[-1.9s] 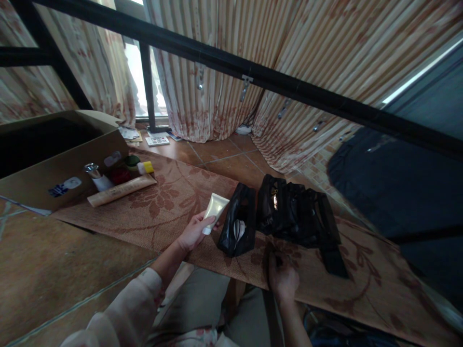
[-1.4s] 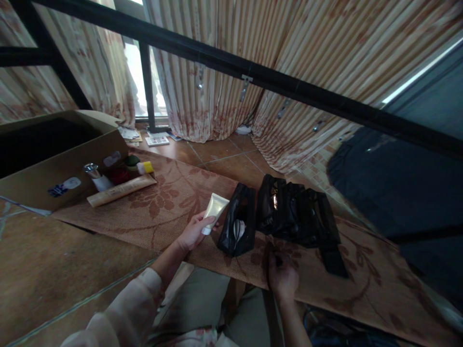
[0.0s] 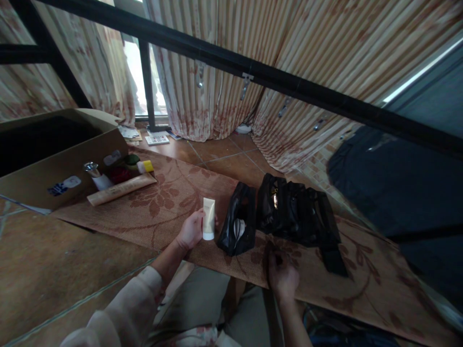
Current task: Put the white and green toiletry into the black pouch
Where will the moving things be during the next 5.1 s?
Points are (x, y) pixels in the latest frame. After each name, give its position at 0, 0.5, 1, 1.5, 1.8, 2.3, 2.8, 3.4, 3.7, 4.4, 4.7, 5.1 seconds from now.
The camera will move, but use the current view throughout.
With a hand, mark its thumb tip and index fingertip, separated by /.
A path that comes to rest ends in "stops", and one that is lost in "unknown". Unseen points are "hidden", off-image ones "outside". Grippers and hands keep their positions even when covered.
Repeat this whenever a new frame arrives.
cream-colored tube with white cap: (208, 218) (205, 220) (207, 225) (206, 229) (206, 228) (205, 228) (205, 229) (206, 228) (206, 229) (203, 232) stops
left hand: (207, 212)/(214, 210) (203, 205)/(215, 208) (210, 215)/(212, 209) (207, 212)/(206, 210) (207, 212)/(206, 210) (205, 210)/(205, 210) (203, 210)/(206, 210) (202, 209)/(206, 209) (203, 210)/(207, 210) stops

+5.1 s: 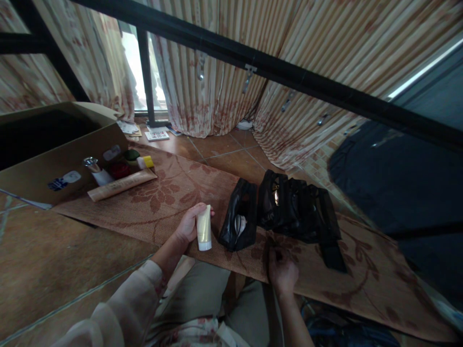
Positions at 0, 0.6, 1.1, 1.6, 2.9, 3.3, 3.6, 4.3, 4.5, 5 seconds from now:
cream-colored tube with white cap: (204, 228) (205, 227) (204, 225) (200, 212) (201, 211) (200, 211) (201, 211) stops
left hand: (207, 207)/(206, 209) (212, 211)/(209, 206) (207, 207)/(207, 204) (210, 216)/(209, 212) (209, 225)/(209, 219) (210, 225)/(209, 219) (209, 224)/(209, 218) (209, 219)/(205, 215) (210, 216)/(205, 212) (211, 220)/(207, 216)

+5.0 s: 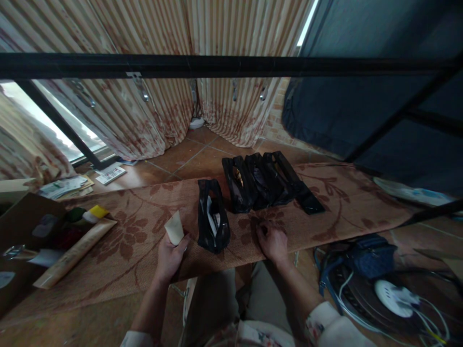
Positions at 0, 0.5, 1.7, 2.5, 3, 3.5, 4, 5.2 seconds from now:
left hand: (189, 236)/(185, 234) (189, 237)/(185, 235) (189, 236)/(185, 235) (182, 232)/(182, 240) (178, 232)/(182, 238) (190, 235)/(185, 238) stops

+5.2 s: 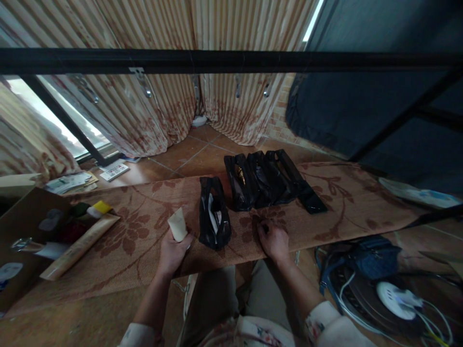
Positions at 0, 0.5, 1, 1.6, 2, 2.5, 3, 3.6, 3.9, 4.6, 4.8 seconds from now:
left hand: (193, 233)/(187, 232) (193, 233)/(187, 233) (193, 234)/(187, 232) (187, 230)/(186, 237) (179, 229)/(184, 225) (186, 231)/(183, 219) (192, 234)/(185, 227) (190, 232)/(185, 230) (185, 230)/(181, 223) (178, 227)/(182, 227) (179, 228)/(180, 232)

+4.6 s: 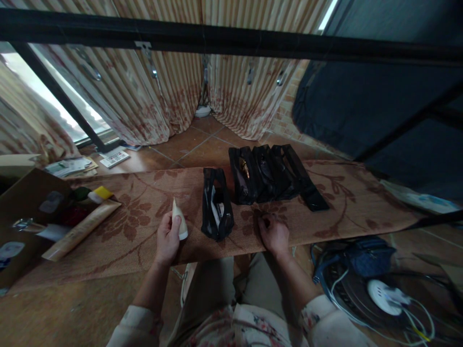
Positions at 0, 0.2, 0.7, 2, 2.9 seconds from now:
cream-colored tube with white cap: (179, 219) (179, 219) (179, 219) (167, 221) (162, 224)
left hand: (180, 216)/(183, 217) (181, 217)/(181, 221) (180, 217)/(181, 222) (159, 216)/(169, 214) (154, 214)/(168, 212)

